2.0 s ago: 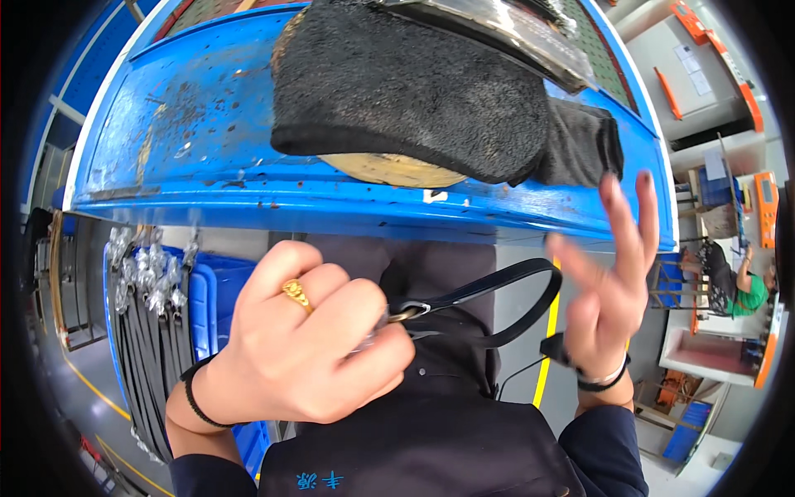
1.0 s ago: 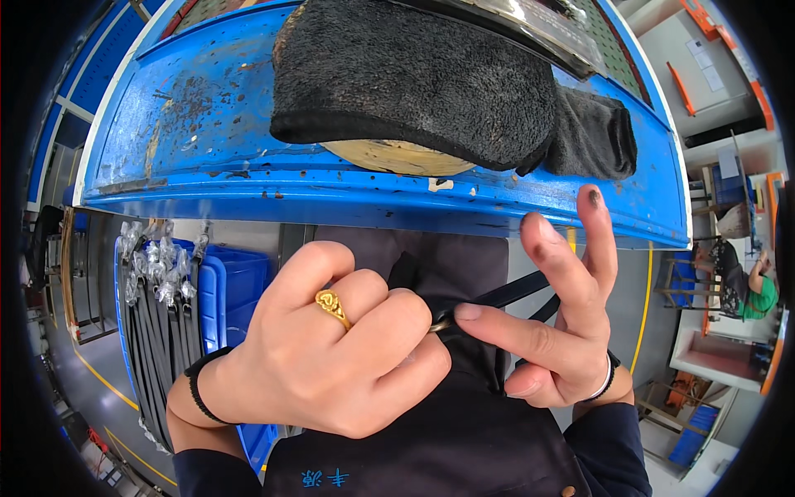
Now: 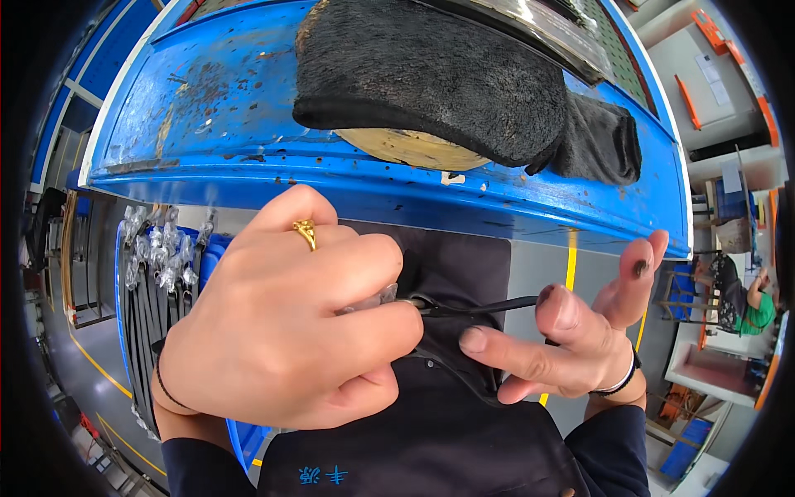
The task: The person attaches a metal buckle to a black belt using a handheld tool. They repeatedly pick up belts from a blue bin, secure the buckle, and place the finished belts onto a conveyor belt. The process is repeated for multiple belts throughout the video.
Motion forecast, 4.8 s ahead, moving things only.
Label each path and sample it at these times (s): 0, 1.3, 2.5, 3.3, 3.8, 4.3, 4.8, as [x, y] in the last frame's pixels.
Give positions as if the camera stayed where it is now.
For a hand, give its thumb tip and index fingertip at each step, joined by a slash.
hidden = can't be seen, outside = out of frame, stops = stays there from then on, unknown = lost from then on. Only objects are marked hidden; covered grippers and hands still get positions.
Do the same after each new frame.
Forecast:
black leather strap with metal clasps: [515, 303] [458, 323] [558, 306] [501, 357] [561, 340] [616, 179] [630, 196]
clear handheld edge-paint roller tool: [534, 27] [534, 27] [534, 27] [534, 27] [515, 19] [740, 212] [621, 317]
left hand: [337, 347]/[361, 343] [344, 363]/[365, 350] [385, 379]/[347, 368] [310, 361]/[303, 388] [268, 357]/[275, 351] [389, 344]/[407, 323] [430, 346]/[461, 319]
right hand: [487, 398]/[468, 332] [510, 421]/[482, 334] [604, 187]/[611, 150] [597, 186]/[592, 151] [578, 84]/[593, 40] [770, 271]/[749, 201] [694, 345]/[688, 232]

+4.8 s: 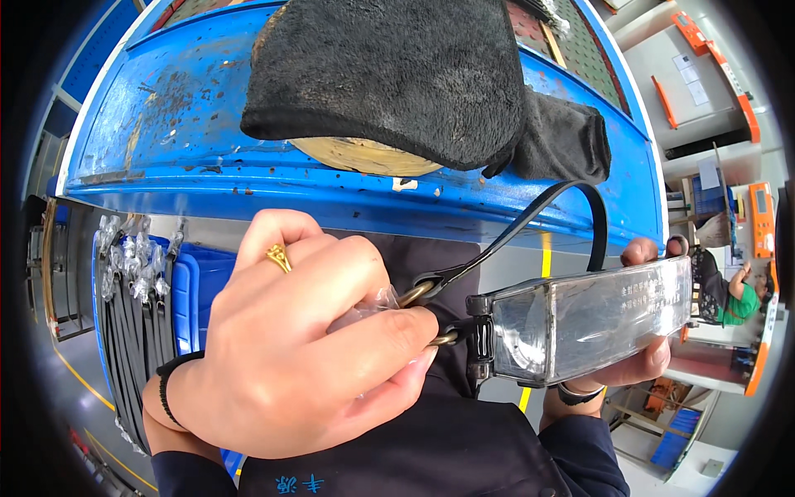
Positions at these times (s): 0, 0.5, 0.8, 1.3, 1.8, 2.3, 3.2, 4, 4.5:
black leather strap with metal clasps: [593, 196] [584, 201] [593, 197] [599, 182] [591, 197] [605, 143] hidden [713, 94] [688, 37]
clear handheld edge-paint roller tool: [584, 323] [576, 327] [581, 336] [588, 319] [583, 308] [671, 84] [484, 19] stops
left hand: [386, 355]/[413, 328] [379, 353]/[405, 328] [375, 355]/[400, 326] [355, 358]/[386, 332] [353, 350]/[383, 334] [218, 366]/[187, 332] [348, 322]/[325, 315] [417, 334]/[453, 333] [370, 309]/[347, 298]
right hand: [669, 347]/[661, 230] [662, 351]/[662, 232] [654, 371]/[674, 247] [676, 337]/[665, 230] [671, 329]/[659, 221] [722, 170]/[697, 126] [647, 312]/[616, 262] [473, 402]/[475, 335] [613, 191]/[608, 161]

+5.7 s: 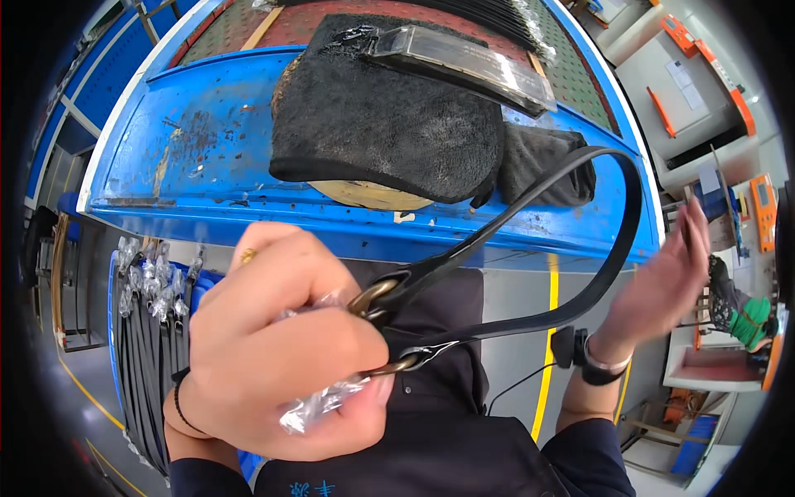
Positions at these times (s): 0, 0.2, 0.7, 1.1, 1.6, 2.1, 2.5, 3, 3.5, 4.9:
black leather strap with metal clasps: [625, 164] [617, 162] [607, 179] [609, 186] [601, 185] [625, 215] [623, 216] [627, 157] [632, 116] hidden
left hand: [375, 390]/[350, 359] [364, 389]/[337, 368] [384, 382]/[372, 363] [378, 387]/[370, 367] [375, 385]/[369, 365] [380, 392]/[371, 378] [389, 390]/[376, 374] [362, 385]/[322, 360] [345, 386]/[308, 371] [515, 336]/[524, 286]
right hand: [685, 261]/[679, 211] [596, 190]/[591, 170] [609, 395]/[546, 313] [532, 440]/[477, 348] [527, 427]/[479, 341] [559, 420]/[502, 323] [534, 458]/[476, 356] [720, 292]/[706, 200] [551, 224]/[558, 193] [494, 334]/[497, 295]

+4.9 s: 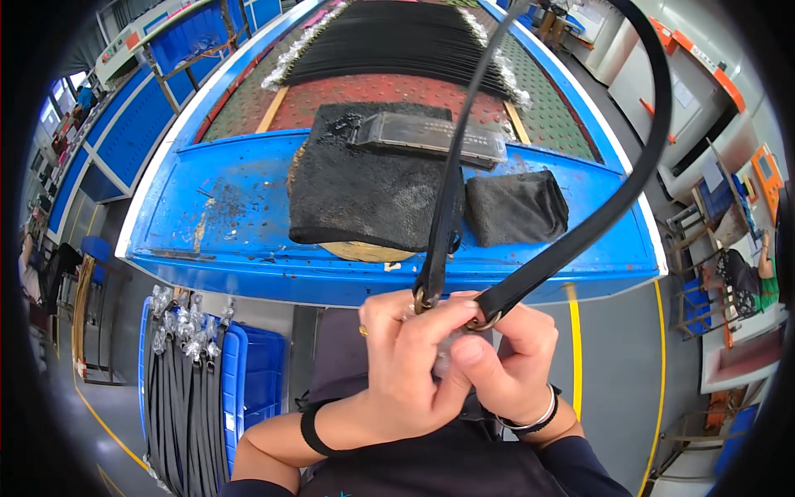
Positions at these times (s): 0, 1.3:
black leather strap with metal clasps: [658, 75] [384, 63]
left hand: [474, 346]/[467, 304] [265, 94]/[263, 89]
right hand: [448, 341]/[453, 315] [529, 106]/[536, 107]

